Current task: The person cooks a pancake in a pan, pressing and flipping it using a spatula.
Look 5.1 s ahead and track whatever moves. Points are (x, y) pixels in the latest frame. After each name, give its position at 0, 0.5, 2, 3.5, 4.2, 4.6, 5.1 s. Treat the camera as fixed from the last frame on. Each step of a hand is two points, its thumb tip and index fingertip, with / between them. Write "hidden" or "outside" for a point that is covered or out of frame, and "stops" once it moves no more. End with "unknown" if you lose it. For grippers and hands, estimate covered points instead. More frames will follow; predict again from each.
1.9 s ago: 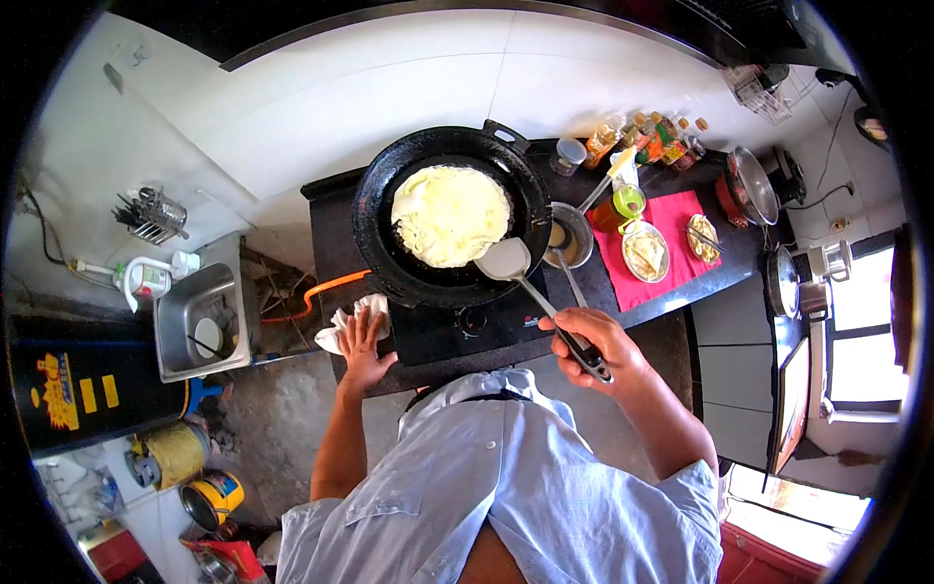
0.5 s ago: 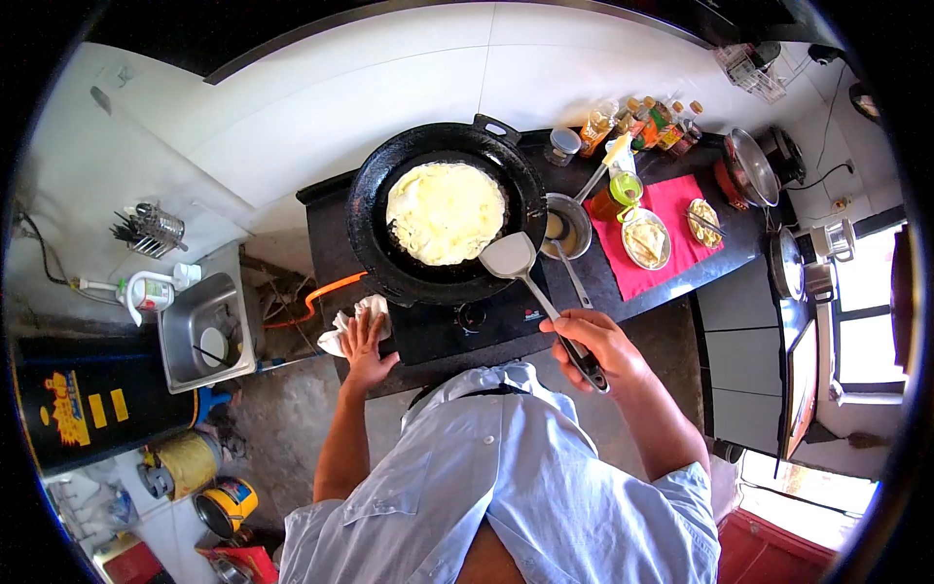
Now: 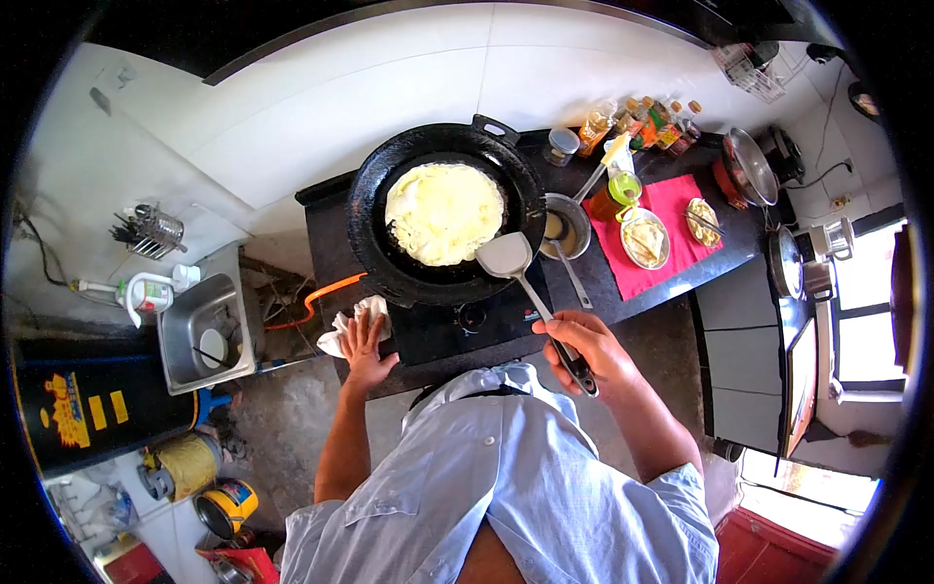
metal spatula with black handle: (537, 301) (505, 262) (468, 167) (533, 224) (533, 263) (555, 258) (560, 234)
right hand: (550, 322)/(542, 332) (525, 276)/(507, 285) (507, 169)/(508, 164) (568, 246)/(575, 247) (570, 294)/(575, 287) (596, 277)/(601, 272) (595, 260)/(599, 256)

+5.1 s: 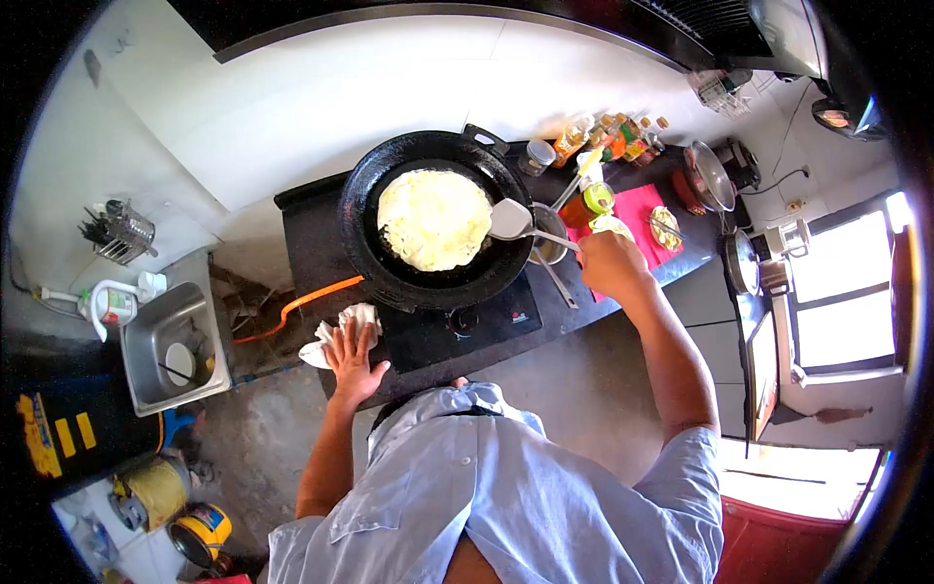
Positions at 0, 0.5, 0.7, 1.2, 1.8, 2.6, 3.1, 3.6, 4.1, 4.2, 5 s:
metal spatula with black handle: (555, 239) (551, 222) (547, 212) (516, 182) (488, 209) (520, 235) (526, 231) (487, 256) (469, 217) (467, 215) (450, 199)
round yellow pancake: (433, 219) (437, 218) (436, 218) (431, 219) (417, 241) (450, 202) (476, 164) (425, 220) stops
right hand: (588, 263)/(590, 259) (585, 240)/(583, 236) (580, 222)/(579, 219) (551, 183)/(543, 176) (522, 201)/(512, 196) (544, 261)/(533, 255) (544, 274)/(542, 239) (522, 311)/(511, 278) (520, 255)/(499, 228) (520, 251)/(498, 226) (509, 231)/(481, 208)

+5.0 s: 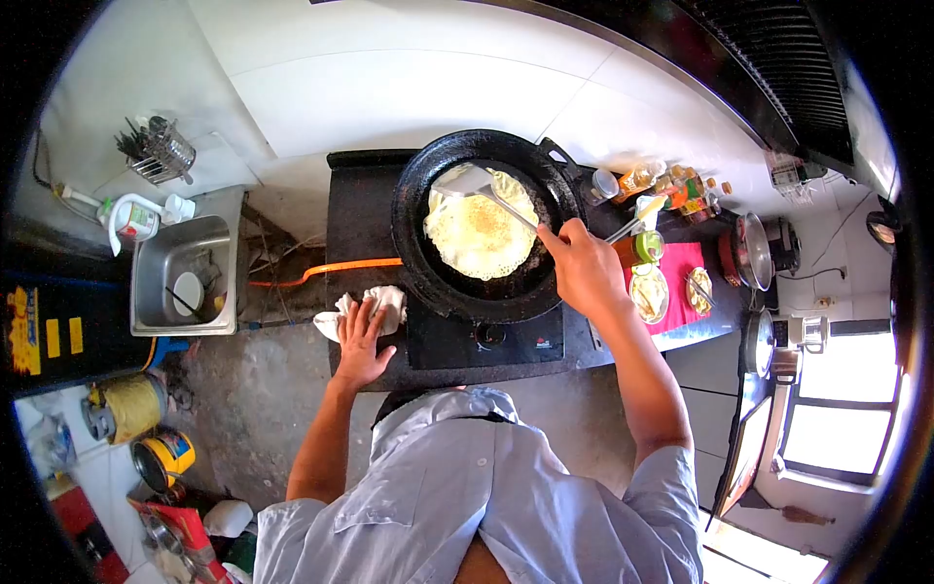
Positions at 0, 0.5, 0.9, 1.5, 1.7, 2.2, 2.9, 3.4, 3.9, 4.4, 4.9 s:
metal spatula with black handle: (515, 213) (545, 256) (563, 277) (564, 272) (561, 272) (568, 282) (562, 297) (553, 303) (550, 320) (567, 306) (612, 335)
round yellow pancake: (482, 225) (482, 225) (482, 225) (482, 225) (485, 223) (493, 231) (499, 239) stops
right hand: (565, 262)/(544, 231) (591, 304)/(576, 275) (601, 334)/(590, 303) (602, 330)/(590, 300) (599, 320)/(583, 291) (604, 334)/(591, 304) (590, 356)/(582, 325) (577, 363)/(570, 332) (572, 385)/(569, 349) (563, 377)/(574, 349) (603, 391)/(602, 364)

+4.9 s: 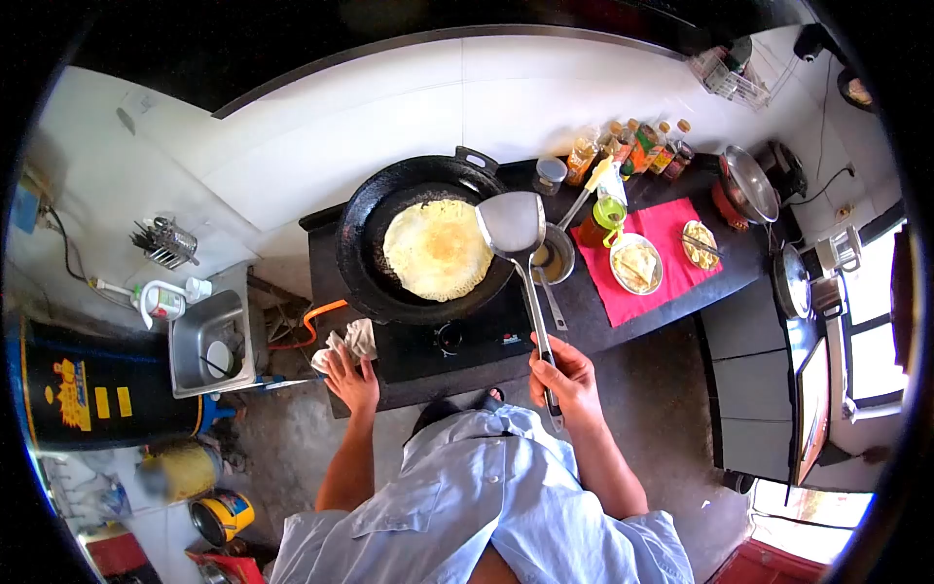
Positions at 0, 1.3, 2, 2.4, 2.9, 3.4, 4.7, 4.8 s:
metal spatula with black handle: (533, 302) (562, 336) (554, 334) (551, 326) (537, 312) (520, 295) (518, 304) (519, 303)
right hand: (537, 364)/(534, 336) (567, 392)/(551, 363) (556, 393)/(546, 360) (552, 385)/(543, 352) (540, 368)/(531, 338) (527, 352)/(518, 324) (521, 365)/(517, 334) (521, 366)/(517, 335)

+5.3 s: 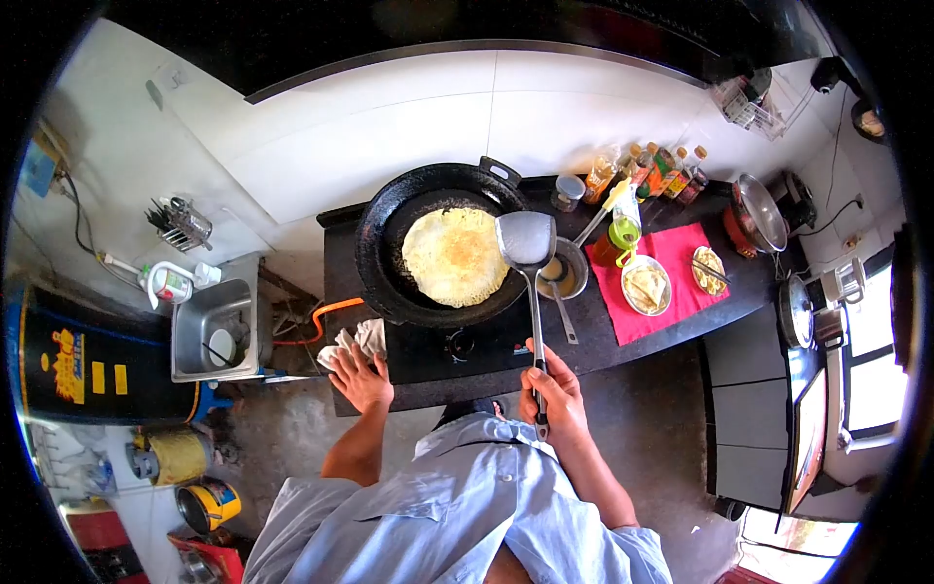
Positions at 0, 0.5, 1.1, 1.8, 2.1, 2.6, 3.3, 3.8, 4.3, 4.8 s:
metal spatula with black handle: (534, 311) (534, 309) (532, 311) (534, 312) (539, 311) (543, 313) (543, 309) (529, 314) (525, 321) (492, 319)
right hand: (533, 372)/(530, 341) (531, 369)/(529, 339) (530, 368)/(529, 339) (532, 369)/(530, 340) (536, 369)/(534, 340) (538, 371)/(537, 342) (531, 372)/(537, 341) (523, 383)/(531, 356) (516, 391)/(523, 363) (481, 382)/(490, 356)

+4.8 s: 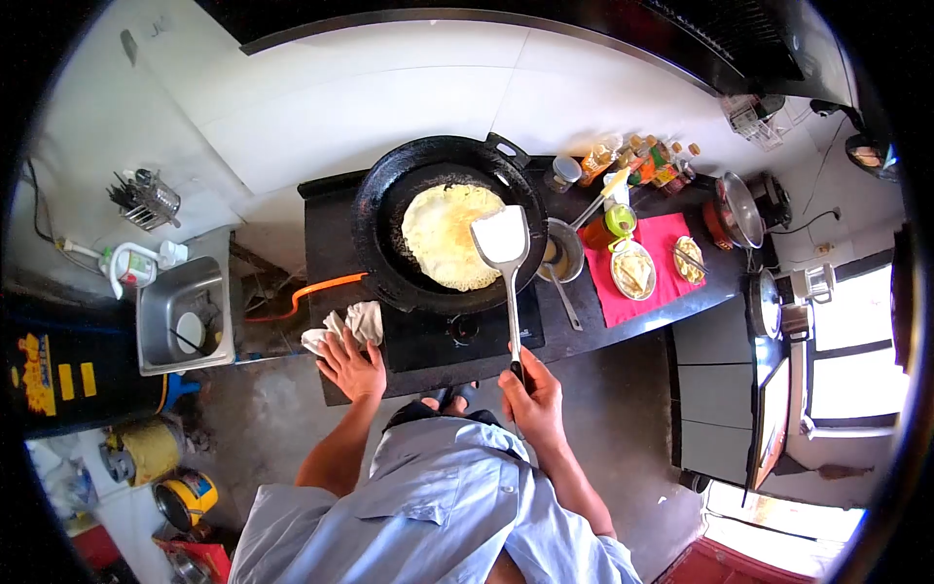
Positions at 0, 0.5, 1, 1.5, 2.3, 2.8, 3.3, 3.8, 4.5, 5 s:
metal spatula with black handle: (512, 308) (493, 309) (496, 310) (494, 303) (495, 312) stops
white cleaning cloth: (344, 326) (344, 326) (344, 326) (343, 328) (347, 324) (347, 326) (354, 323) (381, 340) (406, 321) (403, 327)
left hand: (370, 343)/(343, 329) (372, 346)/(347, 329) (371, 349)/(349, 330) (365, 325)/(341, 304) (365, 333)/(351, 309) (349, 344)/(344, 319) (361, 345)/(356, 321) (380, 328)/(383, 304) (404, 310)/(403, 292) (400, 321)/(399, 297)
right hand: (504, 374)/(509, 345) (482, 374)/(491, 350) (487, 364)/(495, 346) (492, 362)/(500, 343) (492, 367)/(503, 361) (493, 372)/(506, 368) stops

